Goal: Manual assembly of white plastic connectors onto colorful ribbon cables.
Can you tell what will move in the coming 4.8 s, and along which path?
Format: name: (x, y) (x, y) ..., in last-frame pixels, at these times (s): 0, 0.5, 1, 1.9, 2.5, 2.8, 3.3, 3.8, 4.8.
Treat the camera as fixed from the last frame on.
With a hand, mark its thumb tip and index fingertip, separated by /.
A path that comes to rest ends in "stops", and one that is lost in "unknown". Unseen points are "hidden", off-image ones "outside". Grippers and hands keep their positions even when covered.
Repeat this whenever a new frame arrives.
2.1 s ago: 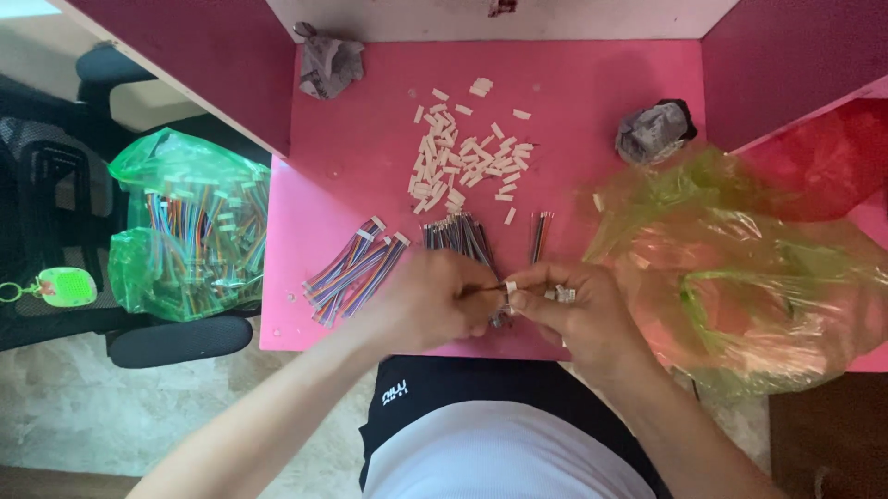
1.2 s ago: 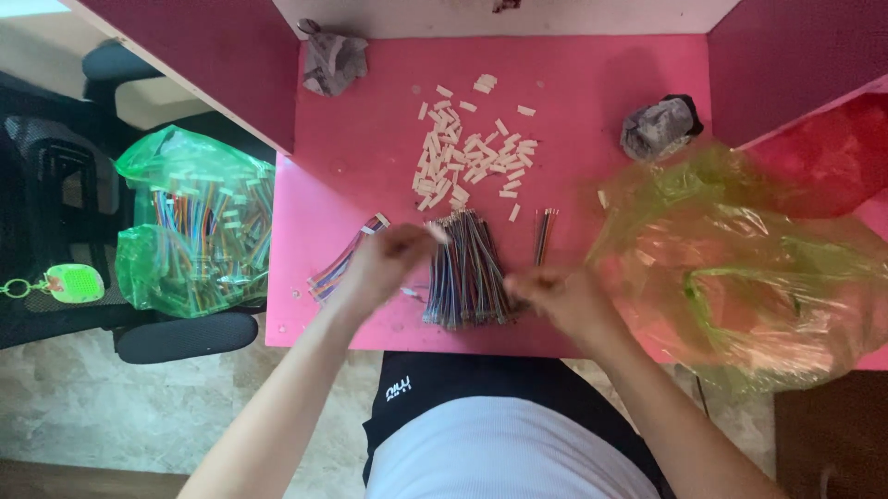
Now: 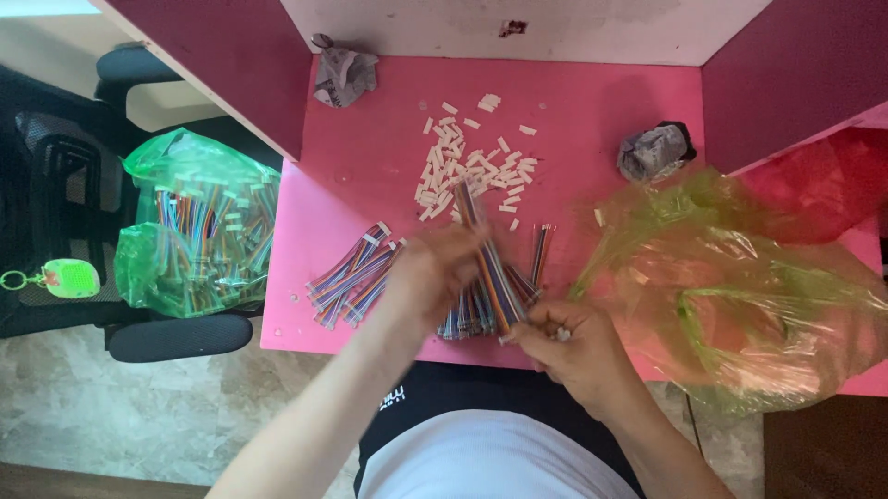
rainbow ribbon cable: (487, 259) (486, 346) (484, 348) (477, 348) (472, 341) (462, 331) (465, 346) (447, 347) (443, 343)
handful of white plastic connectors: (561, 333) (587, 333) (580, 337) (569, 344) (561, 344) (560, 317) (543, 346) (556, 347) (579, 349)
left hand: (485, 237)/(501, 241) (526, 300)/(534, 302) (526, 305)/(531, 310) (516, 304)/(523, 308) (510, 300)/(518, 304) (501, 285)/(512, 298) (499, 313)/(510, 323) (496, 319)/(503, 332) (501, 328)/(503, 342)
right hand: (516, 330)/(521, 340) (552, 265)/(541, 295) (545, 268)/(544, 308) (543, 271)/(548, 308) (530, 275)/(509, 278) (557, 260)/(520, 268) (523, 303)/(509, 300) (538, 320)/(517, 311) (547, 318)/(523, 307)

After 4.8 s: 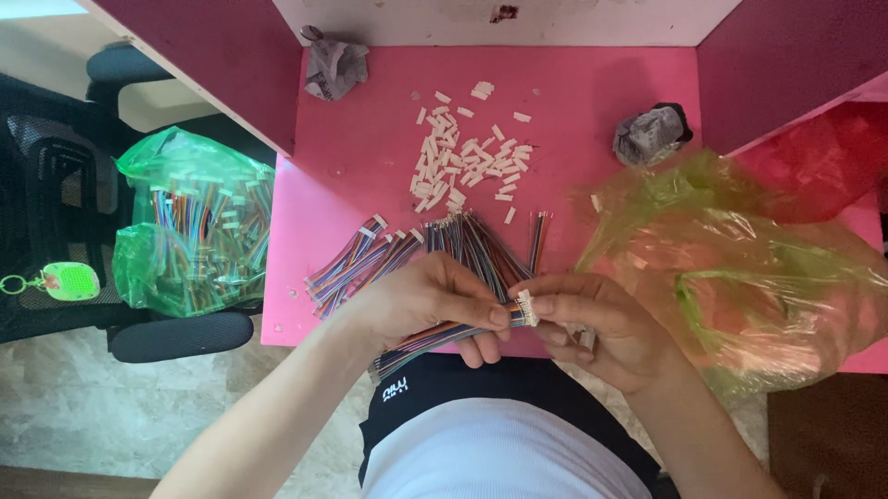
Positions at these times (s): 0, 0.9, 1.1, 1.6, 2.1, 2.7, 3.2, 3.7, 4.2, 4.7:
rainbow ribbon cable: (444, 334) (442, 333) (440, 331) (437, 334) (456, 327) (472, 298) (464, 318) (364, 261) hidden hidden
rainbow ribbon cable: hidden hidden hidden hidden hidden hidden hidden hidden (533, 232) (498, 261)
handful of white plastic connectors: (580, 335) (578, 298) (575, 299) (566, 301) (556, 307) (556, 293) (533, 306) (541, 313) (549, 320) (558, 327)
left hand: (500, 317)/(503, 330) (504, 316)/(500, 329) (503, 315)/(500, 328) (503, 318)/(498, 329) (497, 317)/(491, 337) (499, 310)/(488, 328) (476, 309)/(480, 328) (402, 244)/(396, 228) (529, 281)/(544, 289) (481, 221)/(504, 226)
right hand: (547, 305)/(523, 295) (542, 302)/(526, 289) (540, 305)/(524, 292) (523, 306)/(517, 295) (519, 311)/(515, 300) (527, 295)/(519, 285) (497, 309)/(493, 303) (524, 293)/(537, 284) (545, 296)/(540, 304) (522, 328)/(521, 338)

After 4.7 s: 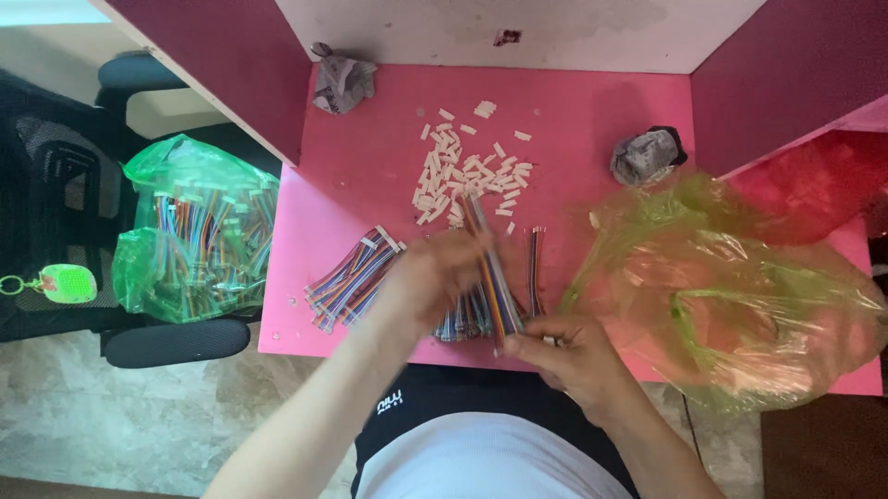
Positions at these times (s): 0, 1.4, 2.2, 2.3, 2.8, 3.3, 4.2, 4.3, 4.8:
rainbow ribbon cable: (493, 274) (458, 337) (455, 360) (456, 363) (443, 349) (444, 341) (439, 335) (439, 341) (450, 336)
handful of white plastic connectors: (551, 341) (560, 330) (560, 347) (555, 355) (573, 354) (578, 349) (559, 313) stops
left hand: (477, 235)/(499, 240) (498, 291)/(509, 303) (510, 335)/(516, 346) (514, 339)/(520, 350) (500, 336)/(502, 348) (508, 334)/(503, 346) (508, 320)/(500, 335) stops
right hand: (516, 341)/(514, 351) (565, 284)/(530, 284) (532, 319)/(515, 311) (530, 317)/(513, 314) (539, 327)/(519, 321) (540, 324)/(522, 316) (519, 319)/(516, 309) stops

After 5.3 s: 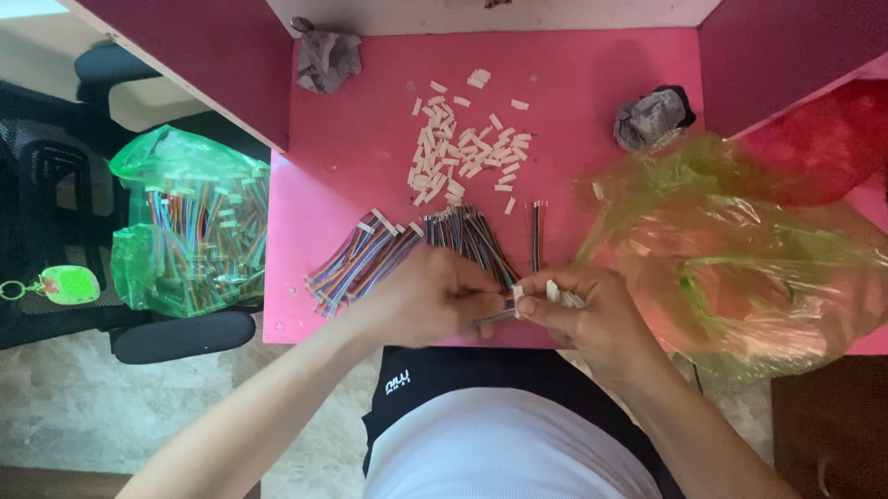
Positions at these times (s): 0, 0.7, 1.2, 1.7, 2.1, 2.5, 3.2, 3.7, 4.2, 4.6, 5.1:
rainbow ribbon cable: (475, 316) (479, 286) (381, 262) hidden hidden hidden hidden hidden hidden hidden hidden
rainbow ribbon cable: hidden hidden hidden (492, 256) (501, 234) (514, 218) (483, 336) (483, 325) (475, 334) (477, 320) (472, 324)
handful of white plastic connectors: (563, 295) (557, 287) hidden hidden hidden (559, 306) hidden hidden hidden (565, 324) (575, 334)
left hand: (496, 304)/(494, 319) (490, 300)/(482, 309) (422, 248)/(425, 242) (470, 269)/(465, 255) (510, 259)/(492, 276) (517, 272)/(528, 275) (526, 282)/(533, 290) (526, 280)/(535, 290) (520, 281)/(532, 289) (517, 265)/(533, 277) (518, 270)/(531, 281)
right hand: (522, 303)/(515, 292) (519, 292)/(510, 283) (548, 263)/(542, 282) (516, 285)/(524, 290) (530, 288)/(543, 316) (518, 304)/(512, 314) (546, 251)/(541, 281) (546, 245)/(533, 271) (541, 253)/(525, 266) (549, 244)/(534, 258) (544, 251)/(523, 261)

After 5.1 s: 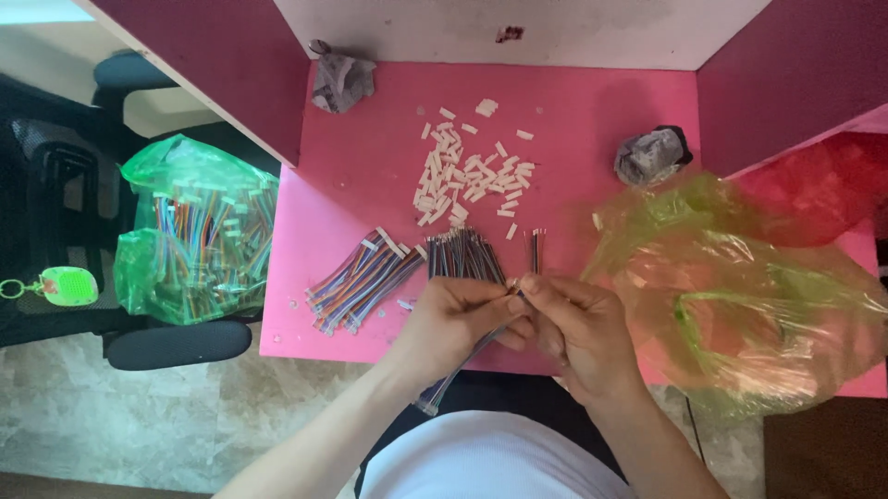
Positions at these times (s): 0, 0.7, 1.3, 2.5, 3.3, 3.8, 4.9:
rainbow ribbon cable: (469, 352) (449, 350) (441, 357) (436, 348) (435, 350) (430, 364) (475, 334)
handful of white plastic connectors: (569, 366) (582, 378) (585, 371) (581, 366) (569, 326) (556, 337) (569, 326)
left hand: (515, 302)/(528, 313) (502, 321)/(511, 333) (500, 342)/(503, 355) (500, 337)/(499, 353) (504, 339)/(498, 350) (499, 341)/(488, 361) (495, 310)/(493, 313)
right hand: (541, 284)/(520, 292) (532, 337)/(510, 322) (540, 331)/(516, 322) (538, 327)/(516, 314) (525, 323)/(515, 314) (512, 335)/(507, 326) (532, 318)/(520, 309)

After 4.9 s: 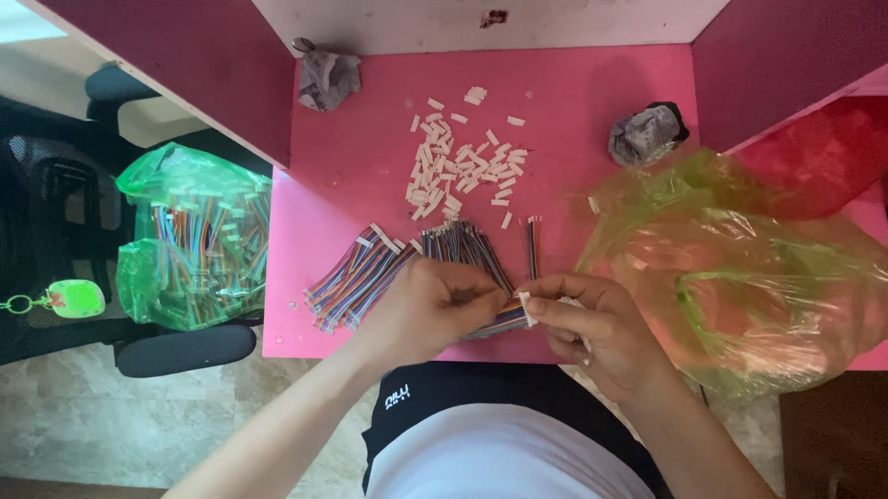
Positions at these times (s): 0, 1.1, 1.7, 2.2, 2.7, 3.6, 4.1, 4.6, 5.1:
rainbow ribbon cable: (479, 324) (469, 305) (462, 307) (354, 275) hidden hidden hidden hidden hidden
rainbow ribbon cable: hidden hidden hidden hidden (501, 268) (485, 245) (465, 330) (459, 343) (441, 332)
handful of white plastic connectors: (574, 312) (547, 303) (541, 302) hidden hidden (528, 307) (560, 274) hidden hidden
small white plastic connector: hidden hidden hidden hidden (529, 288) (518, 224) stops
left hand: (496, 300)/(496, 302) (492, 314)/(483, 328) (489, 311)/(485, 321) (374, 237)/(370, 231) (496, 285)/(512, 287) (484, 248)/(500, 255) (507, 274)/(518, 281) (500, 286)/(519, 296) (484, 290)/(499, 295)
right hand: (536, 306)/(524, 297) (512, 301)/(509, 299) (507, 306)/(502, 303) (514, 321)/(532, 307) (524, 303)/(526, 314) (495, 323)/(492, 324) (547, 250)/(539, 280) (519, 254)/(505, 259) (526, 296)/(518, 279)

